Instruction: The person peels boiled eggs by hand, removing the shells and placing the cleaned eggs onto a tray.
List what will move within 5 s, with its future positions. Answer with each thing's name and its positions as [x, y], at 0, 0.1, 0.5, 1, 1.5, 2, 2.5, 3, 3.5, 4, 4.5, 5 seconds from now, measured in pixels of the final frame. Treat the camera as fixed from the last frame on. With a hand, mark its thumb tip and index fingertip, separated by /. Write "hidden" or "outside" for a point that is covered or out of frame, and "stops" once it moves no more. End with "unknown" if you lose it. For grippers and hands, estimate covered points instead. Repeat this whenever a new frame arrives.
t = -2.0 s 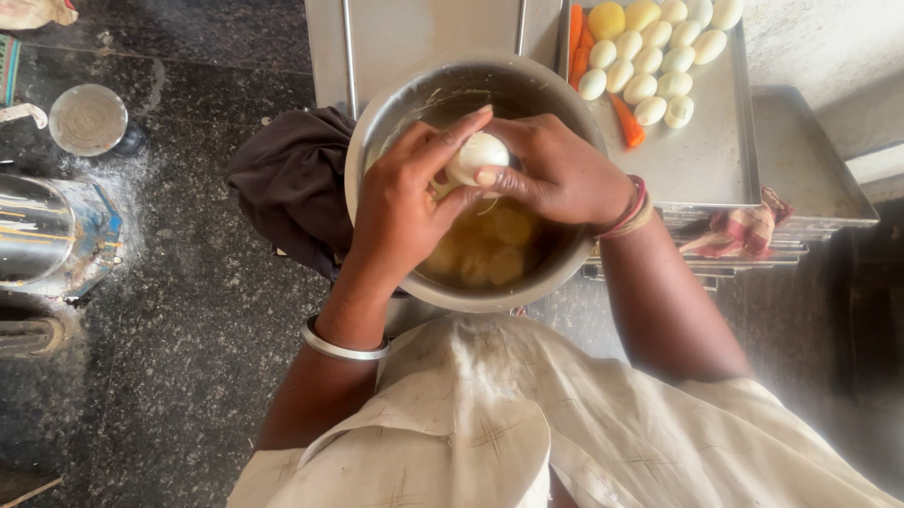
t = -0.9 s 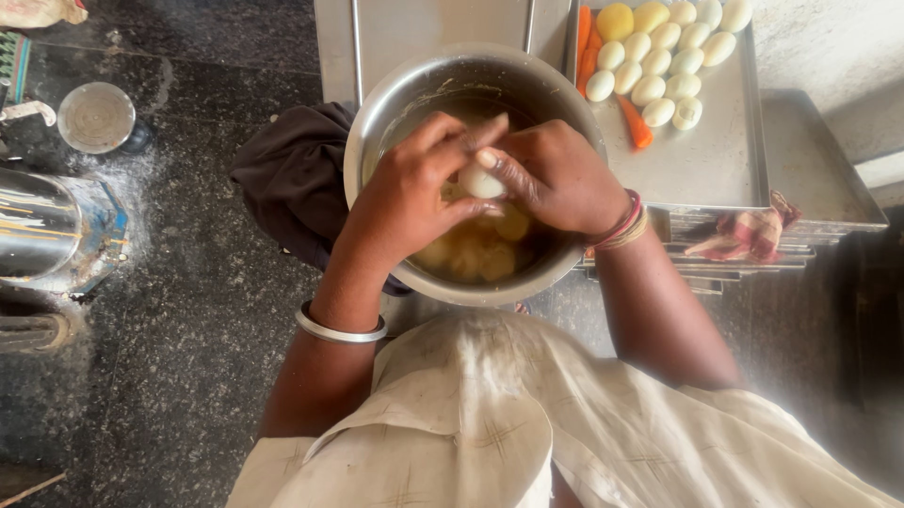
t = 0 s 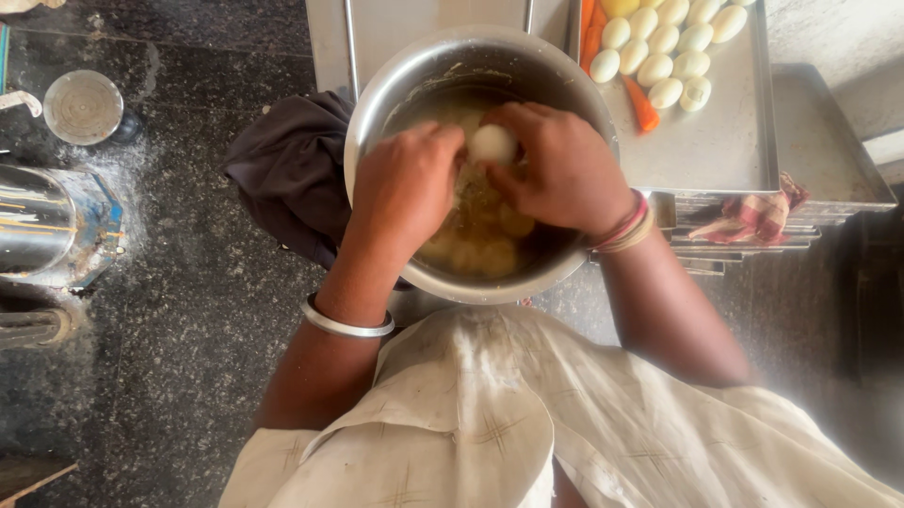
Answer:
white boiled egg: [492, 145] [493, 136] [509, 105] [511, 103] [482, 135] [488, 138] [473, 139] [478, 157] [470, 138] [472, 137] [476, 145] [471, 148]
left hand: [446, 153]/[453, 149] [475, 169]/[452, 162] [470, 149]/[462, 128] [461, 164]/[462, 148] [471, 157]/[489, 77] [493, 175]/[502, 87] [490, 172]/[478, 79] [499, 185]/[468, 153] [493, 164]/[465, 117] [482, 163]/[476, 110] [497, 165]/[467, 119] [475, 178]/[476, 118]
right hand: [490, 166]/[492, 136] [487, 151]/[487, 116] [497, 130]/[495, 80] [491, 121]/[506, 75] [484, 176]/[485, 103] [487, 138]/[487, 113] [506, 120]/[482, 100] [499, 144]/[475, 124] [500, 126]/[490, 117] [529, 128]/[501, 98] [507, 125]/[493, 110] [520, 90]/[517, 83]

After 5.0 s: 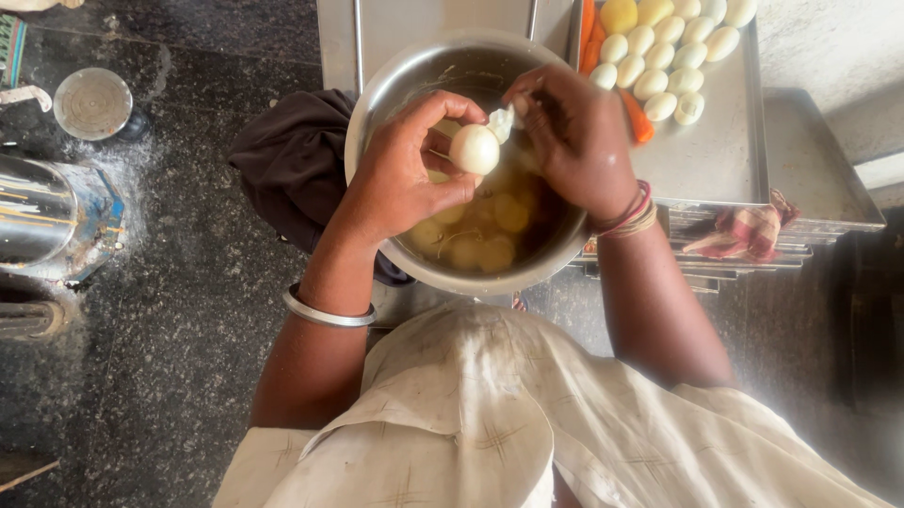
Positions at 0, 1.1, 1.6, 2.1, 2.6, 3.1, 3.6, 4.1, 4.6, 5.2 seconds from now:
white boiled egg: [475, 150] [479, 142] [479, 143] [477, 135] [473, 139] [479, 149] [462, 195] [494, 154] [503, 139] [719, 89]
left hand: [478, 179]/[480, 120] [502, 160]/[473, 117] [495, 162]/[469, 123] [494, 158]/[464, 112] [487, 164]/[473, 112] [483, 176]/[486, 117] [444, 208]/[446, 193] [454, 182]/[452, 135] [470, 191]/[459, 160] [458, 167]/[462, 159]
right hand: [523, 94]/[521, 88] [522, 137]/[497, 115] [517, 123]/[497, 106] [488, 152]/[484, 105] [525, 122]/[497, 103] [545, 116]/[527, 99] [521, 210]/[508, 198] [480, 181]/[474, 144] [481, 139]/[498, 135] [714, 103]/[710, 88]

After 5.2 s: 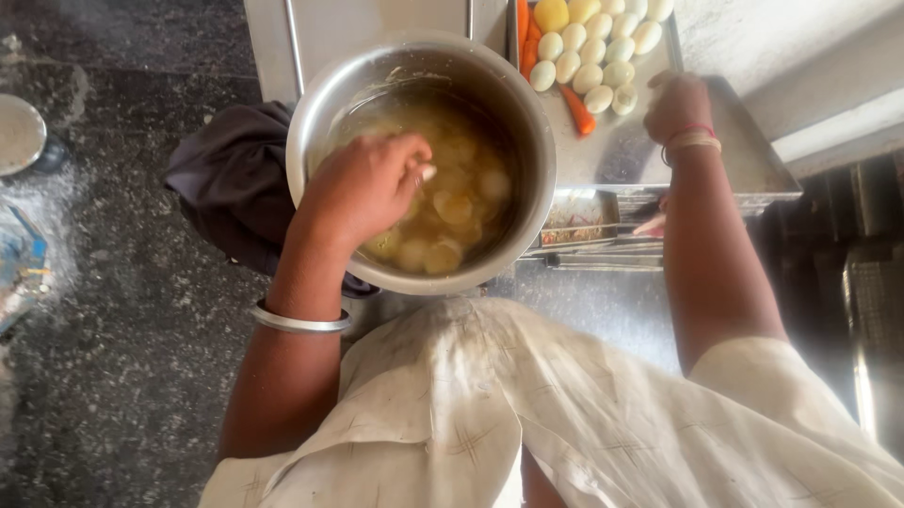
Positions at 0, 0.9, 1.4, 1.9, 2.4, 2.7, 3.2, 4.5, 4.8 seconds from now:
white boiled egg: [658, 85] [607, 101] stops
white boiled egg: hidden [460, 174] [434, 201] [426, 215] [420, 228] [424, 152] [430, 152] [460, 164] [456, 169]
left hand: [419, 172]/[422, 164] [379, 158]/[400, 129] [410, 174]/[417, 142] [381, 169]/[396, 150] [400, 160]/[410, 140] [445, 162]/[417, 126] [437, 178]/[429, 125] [458, 197]/[458, 148] [456, 197]/[462, 144]
right hand: [655, 99]/[650, 85] [458, 192]/[456, 163] [447, 149]/[459, 170] [453, 232]/[436, 212] [440, 236]/[428, 206] [435, 182]/[442, 135] [433, 169]/[439, 127] [450, 181]/[443, 140] [453, 175]/[440, 137]

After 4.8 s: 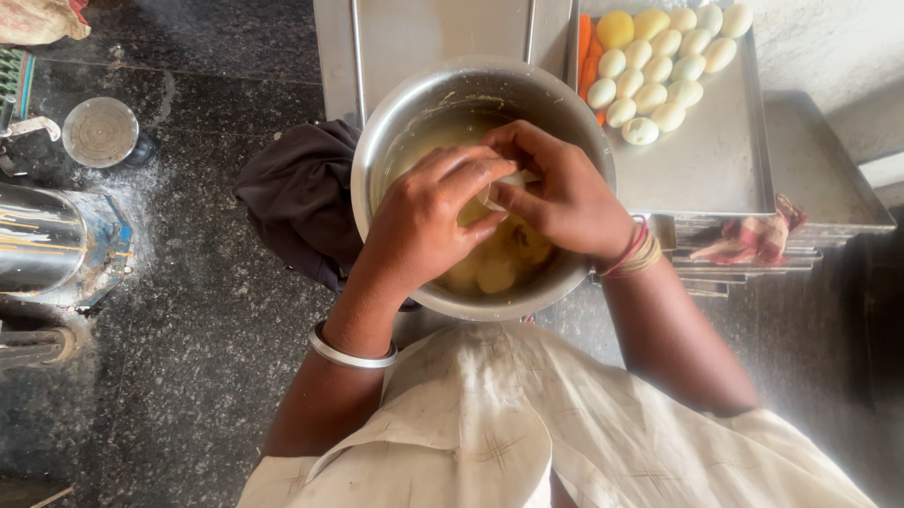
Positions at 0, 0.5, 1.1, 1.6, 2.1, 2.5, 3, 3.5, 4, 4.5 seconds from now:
white boiled egg: [501, 189] [494, 172] [495, 175] [508, 176] [493, 171] [495, 165] stops
left hand: [499, 217]/[510, 165] [488, 200]/[497, 148] [486, 202]/[502, 157] [480, 197]/[489, 160] [500, 199]/[495, 137] [488, 181]/[496, 127] [483, 171]/[495, 128] [478, 169]/[490, 130] [472, 165]/[488, 117] [487, 178]/[495, 126]
right hand: [498, 195]/[487, 157] [507, 178]/[498, 115] [484, 192]/[486, 129] [517, 178]/[491, 139] [497, 178]/[479, 127] [505, 163]/[490, 128] [510, 160]/[494, 130] [517, 163]/[495, 128] [508, 168]/[483, 136] [506, 158]/[491, 129]

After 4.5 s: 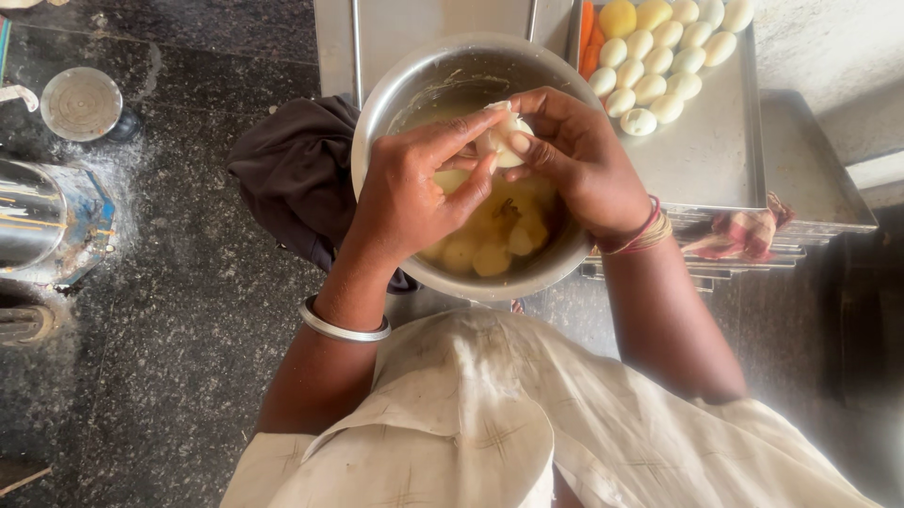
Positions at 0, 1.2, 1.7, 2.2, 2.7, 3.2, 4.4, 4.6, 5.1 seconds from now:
white boiled egg: [504, 141] [504, 146] [507, 147] [507, 136] [502, 141] [512, 138] [514, 143] [495, 173] [497, 155]
left hand: [494, 156]/[506, 102] [485, 143]/[492, 110] [480, 146]/[496, 113] [459, 139]/[477, 95] [485, 162]/[486, 115] [480, 151]/[489, 106] [459, 156]/[460, 100] [459, 177]/[454, 162] [455, 184]/[454, 165]
right hand: [514, 138]/[498, 108] [514, 139]/[494, 114] [502, 165]/[496, 120] [503, 169]/[507, 105] [499, 169]/[502, 116] [511, 170]/[515, 112] [525, 185]/[517, 84] [502, 198]/[486, 163] [497, 181]/[493, 121]

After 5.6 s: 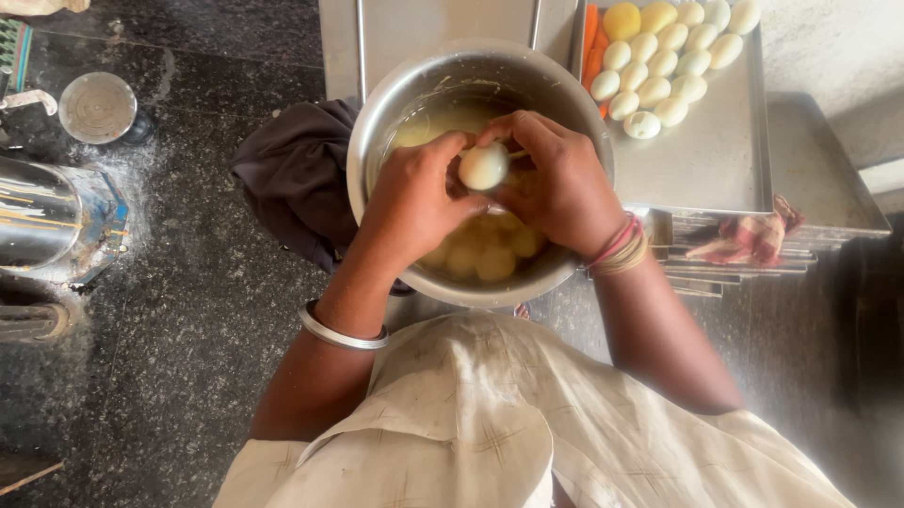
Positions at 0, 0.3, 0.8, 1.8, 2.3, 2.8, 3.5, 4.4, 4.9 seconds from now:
white boiled egg: [483, 165] [490, 174] [492, 153] [703, 85] stops
boiled egg with brownish shell: hidden hidden hidden hidden hidden hidden [481, 242] [471, 171] [460, 172]
left hand: [493, 203]/[478, 147] [469, 188]/[471, 173] [465, 220]/[446, 219] [430, 158]/[445, 119] [385, 107]/[389, 82] [414, 119]/[414, 91] [422, 124]/[422, 93] [480, 195]/[471, 114] [485, 198]/[469, 137]
right hand: [481, 193]/[486, 138] [495, 205]/[483, 150] [488, 174]/[477, 143] [542, 103]/[521, 79] [440, 192]/[425, 183] [471, 217]/[443, 198] [493, 248]/[459, 217] [480, 189]/[477, 144] [522, 171]/[508, 160]

